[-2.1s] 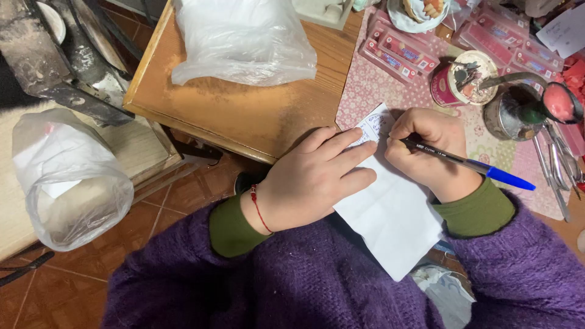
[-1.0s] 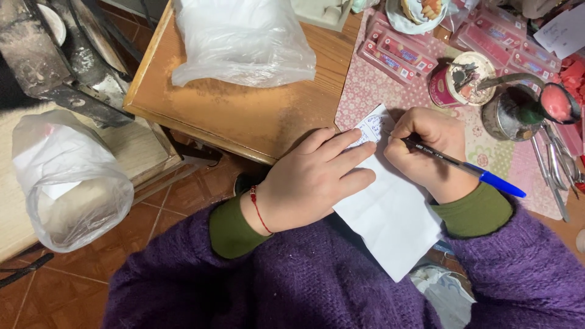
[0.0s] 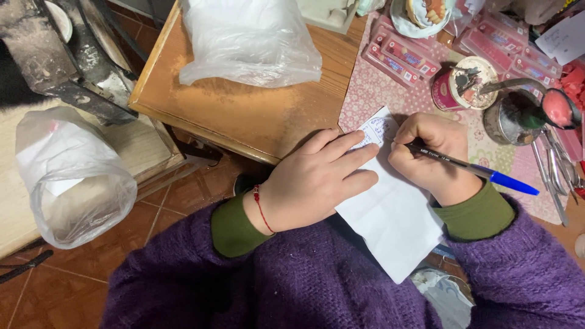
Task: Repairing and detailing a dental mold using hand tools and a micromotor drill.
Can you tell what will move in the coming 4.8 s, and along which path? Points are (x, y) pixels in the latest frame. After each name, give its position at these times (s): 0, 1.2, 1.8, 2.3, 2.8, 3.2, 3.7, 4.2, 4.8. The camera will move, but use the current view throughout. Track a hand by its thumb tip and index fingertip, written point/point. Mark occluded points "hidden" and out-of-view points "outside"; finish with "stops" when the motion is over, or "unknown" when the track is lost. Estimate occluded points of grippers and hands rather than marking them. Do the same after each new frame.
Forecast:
ballpoint pen with blue cap: (472, 167) (469, 168) (475, 175) (488, 181) (550, 157) (558, 75) (565, 79) stops
white paper sheet with handwriting: (390, 204) (390, 204) (392, 204) (407, 197) (433, 245) (428, 258) outside outside hidden
left hand: (358, 185)/(368, 175) (359, 184)/(368, 176) (359, 184)/(371, 175) (341, 189)/(380, 176) (386, 220)/(412, 217) (376, 259)/(407, 254) outside (480, 254)/(518, 247) (471, 258)/(505, 241)
right hand: (395, 145)/(406, 144) (397, 141)/(410, 143) (392, 151)/(407, 155) (474, 140)/(493, 134) outside outside outside outside outside

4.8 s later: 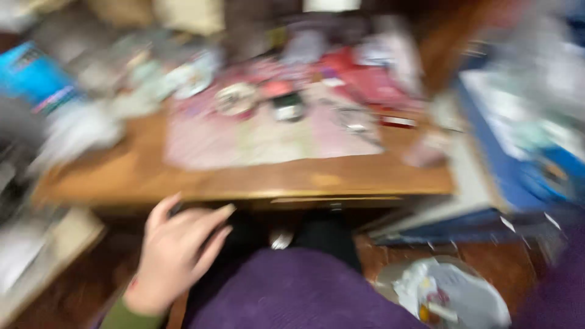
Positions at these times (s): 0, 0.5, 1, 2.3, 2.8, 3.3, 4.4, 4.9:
small clear plastic bag with paper and mold: (16, 256) (16, 256) outside (186, 156) (180, 160) (184, 162) (186, 184) (164, 207)
left hand: (226, 233)/(228, 210) (83, 266)/(81, 261) outside (150, 211)/(166, 174) (172, 215)/(189, 188) (182, 216)/(194, 192) (168, 208)/(163, 211) (128, 190)/(148, 175)

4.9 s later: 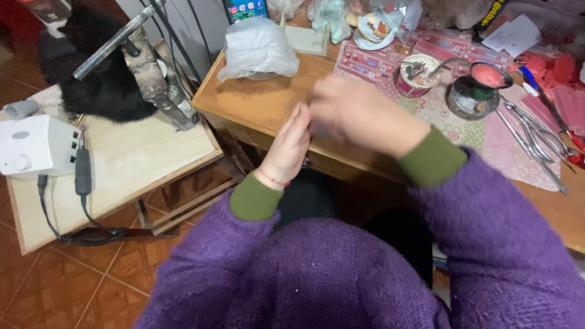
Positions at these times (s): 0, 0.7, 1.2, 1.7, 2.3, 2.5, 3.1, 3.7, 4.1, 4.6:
small clear plastic bag with paper and mold: (327, 137) (336, 118) (338, 124) (328, 128) (332, 127) (333, 127) (311, 126) (306, 176) (275, 221) (255, 229)
left hand: (306, 107)/(324, 99) (321, 89)/(314, 83) (312, 107)/(312, 102) (313, 106)/(303, 101) (309, 109)/(305, 110) (313, 129)/(306, 126) (308, 175)/(302, 161) (287, 175)/(306, 170) (295, 216)/(309, 202) (269, 238)/(271, 205)
right hand: (322, 125)/(312, 116) (322, 82)/(324, 83) (320, 95)/(321, 94) (316, 115)/(310, 88) (319, 105)/(321, 101) (316, 98)/(322, 98) (297, 137)/(304, 103) (306, 182)/(296, 164) (266, 238)/(242, 213) (248, 267)/(219, 211)

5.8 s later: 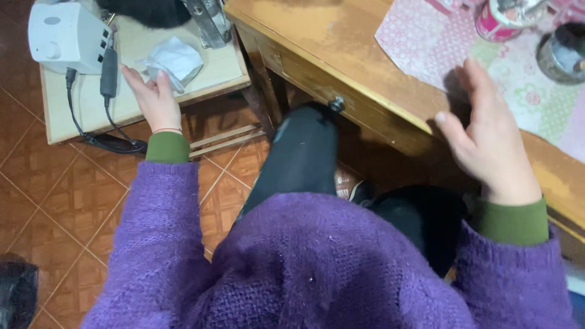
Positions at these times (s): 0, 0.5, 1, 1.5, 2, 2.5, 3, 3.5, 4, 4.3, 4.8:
small clear plastic bag with paper and mold: (174, 62) (142, 31) outside outside (109, 71) outside hidden hidden hidden hidden outside
left hand: (161, 74)/(122, 65) (137, 55)/(91, 40) (86, 8)/outside outside (104, 75)/(111, 76) outside unknown
right hand: (440, 115)/(473, 64) (395, 138)/(443, 74) outside (284, 37)/outside (257, 98)/(268, 89) outside/(43, 120) unknown

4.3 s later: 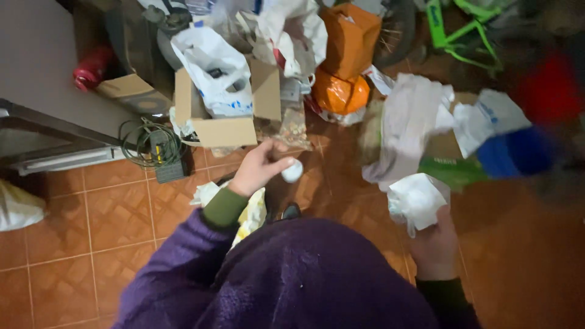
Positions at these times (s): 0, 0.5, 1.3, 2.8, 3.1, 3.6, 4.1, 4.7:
small clear plastic bag with paper and mold: (418, 202) (333, 177) hidden hidden hidden hidden hidden hidden
large white bag: (292, 37) (283, 81) (348, 137) hidden hidden hidden hidden hidden
black metal chair with floral seat: hidden hidden hidden hidden hidden (303, 286) (303, 286) (295, 304)
left hand: (289, 161)/(281, 156) (288, 125)/(282, 109) (319, 139)/(336, 129) (321, 125)/(325, 117) (288, 164)/(298, 177) (290, 201)/(294, 202) (232, 259)/(230, 275) (245, 264)/(248, 277)
right hand: (445, 204)/(424, 182) (349, 178)/(340, 168) (354, 169)/(361, 172) (235, 204)/(233, 205) (198, 194)/(197, 193) (213, 169)/(213, 169) (212, 197)/(212, 196) (243, 238)/(242, 237)

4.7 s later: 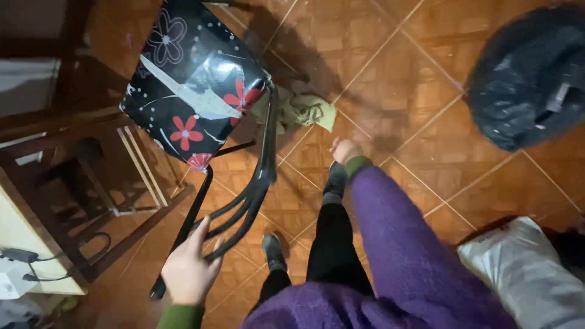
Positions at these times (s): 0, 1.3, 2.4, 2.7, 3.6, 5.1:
pale green cloth: (302, 110) (301, 184) (284, 197) (313, 194) (274, 175) (332, 143)
black metal chair with floral seat: (197, 91) (175, 106) (246, 97) (235, 81) outside (256, 21)
left hand: (220, 242)/(206, 218) (189, 255)/(175, 236) (218, 274)/(197, 235) (271, 287)/(251, 247) (258, 183)/(247, 195) outside
right hand: (332, 152)/(336, 150) (312, 244)/(313, 241) outside/(193, 277) (476, 229)/(463, 137) outside outside

